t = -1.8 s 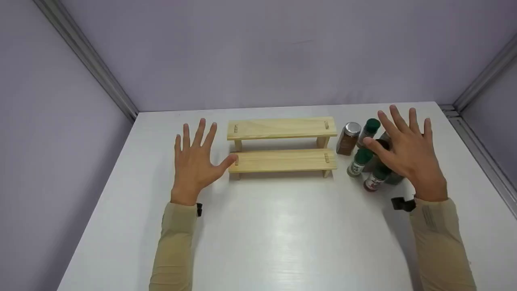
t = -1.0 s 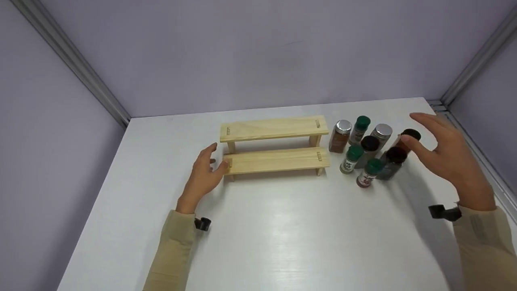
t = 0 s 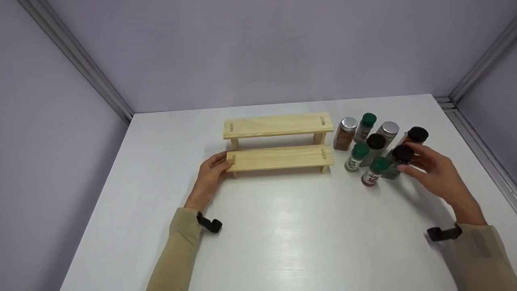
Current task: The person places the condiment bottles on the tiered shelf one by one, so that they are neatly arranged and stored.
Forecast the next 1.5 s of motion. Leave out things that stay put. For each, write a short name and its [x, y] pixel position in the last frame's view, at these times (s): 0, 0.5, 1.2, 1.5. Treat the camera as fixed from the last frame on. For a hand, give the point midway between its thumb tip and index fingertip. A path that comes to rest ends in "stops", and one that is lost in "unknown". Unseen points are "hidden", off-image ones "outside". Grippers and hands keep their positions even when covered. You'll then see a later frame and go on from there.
black-capped jar of dark green herbs: [397, 162] [397, 162] [411, 141] [408, 130]
right hand: [400, 155] [400, 155] [414, 134] [412, 124]

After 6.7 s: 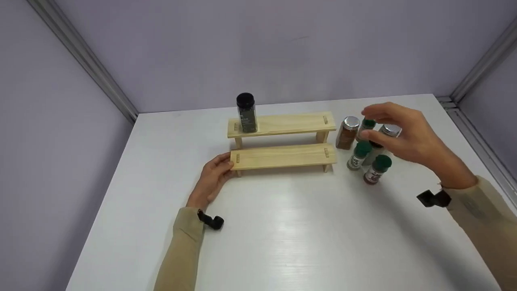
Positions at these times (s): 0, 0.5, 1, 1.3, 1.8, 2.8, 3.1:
small green-capped bottle of red spice: [376, 170] [376, 170] [376, 170] [377, 170] [377, 170] [375, 153] [366, 144]

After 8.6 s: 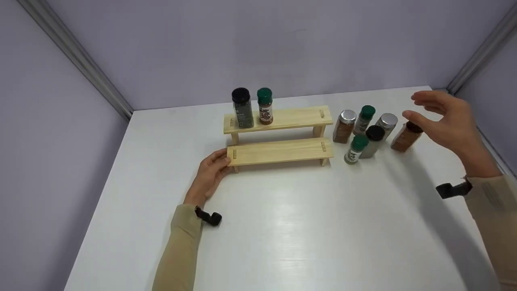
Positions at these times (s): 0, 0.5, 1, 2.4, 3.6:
black-capped jar of orange-brown spice: [407, 137] [407, 137] [409, 135] [420, 116] [358, 97]
right hand: [405, 107] [414, 120] [411, 130] [419, 108] [360, 88]

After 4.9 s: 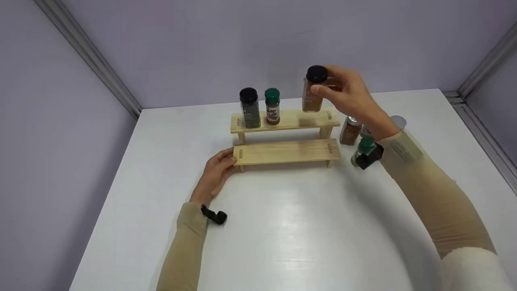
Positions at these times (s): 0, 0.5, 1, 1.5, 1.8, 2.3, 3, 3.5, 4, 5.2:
black-capped jar of orange-brown spice: hidden [304, 93] [298, 102] stops

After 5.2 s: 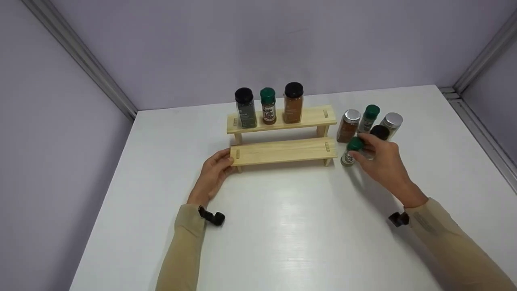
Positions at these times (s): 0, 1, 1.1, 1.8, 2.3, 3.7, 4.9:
small green-capped bottle of pale herbs: [351, 152] [358, 141] [361, 137] [359, 111] [342, 99] [317, 101] [317, 102]
right hand: [352, 145] [359, 134] [361, 130] [358, 103] [341, 91] [317, 91] [374, 109]

